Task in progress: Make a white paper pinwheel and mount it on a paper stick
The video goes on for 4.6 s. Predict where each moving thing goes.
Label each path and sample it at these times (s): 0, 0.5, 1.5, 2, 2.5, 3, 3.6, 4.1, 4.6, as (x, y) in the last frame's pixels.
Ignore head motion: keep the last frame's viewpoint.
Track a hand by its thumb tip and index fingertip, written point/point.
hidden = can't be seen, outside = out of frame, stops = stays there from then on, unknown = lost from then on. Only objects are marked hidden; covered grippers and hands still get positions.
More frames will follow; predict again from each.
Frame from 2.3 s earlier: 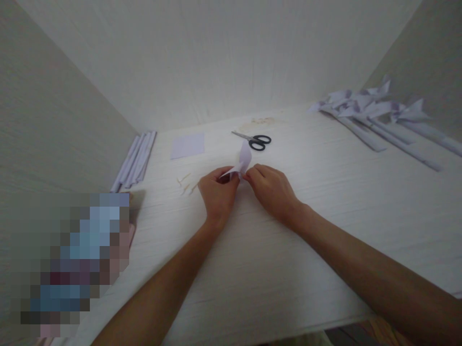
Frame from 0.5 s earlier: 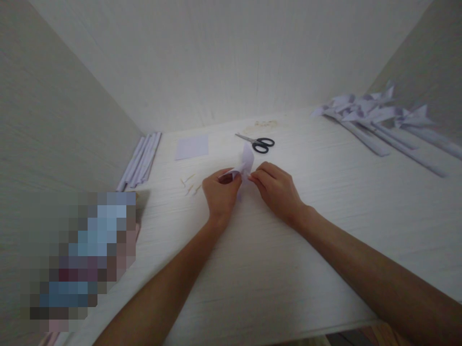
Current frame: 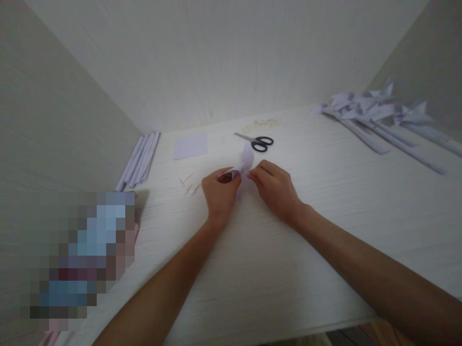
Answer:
left hand: (240, 175)/(241, 170) (241, 176)/(243, 167) (243, 174)/(237, 163) (243, 175)/(237, 164) (241, 175)/(236, 164) (242, 175)/(237, 164) (242, 175)/(237, 163) (244, 177)/(239, 165) (239, 173)/(233, 163)

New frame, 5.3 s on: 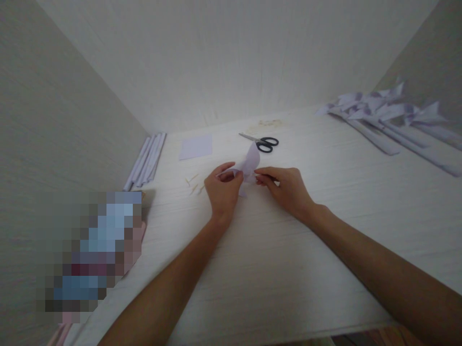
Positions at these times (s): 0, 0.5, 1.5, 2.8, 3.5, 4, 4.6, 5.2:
left hand: (242, 172)/(236, 163) (244, 173)/(238, 163) (245, 173)/(239, 162) (246, 173)/(240, 162) (248, 174)/(247, 171) (247, 173)/(242, 164) (250, 174)/(248, 171) (248, 172)/(242, 167)
right hand: (259, 176)/(252, 174) (259, 175)/(259, 180) (261, 174)/(259, 179) (262, 175)/(261, 180) stops

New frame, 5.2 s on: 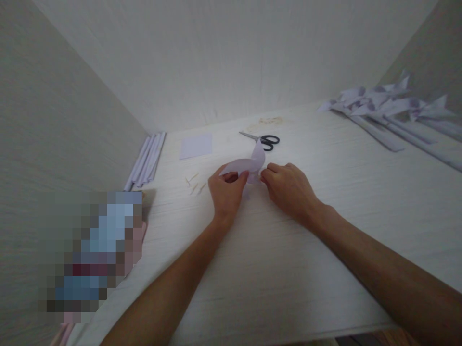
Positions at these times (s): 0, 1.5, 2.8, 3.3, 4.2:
left hand: (248, 170)/(243, 166) (248, 170)/(244, 172) (247, 168)/(246, 165) (250, 170)/(249, 165) (252, 172)/(254, 167)

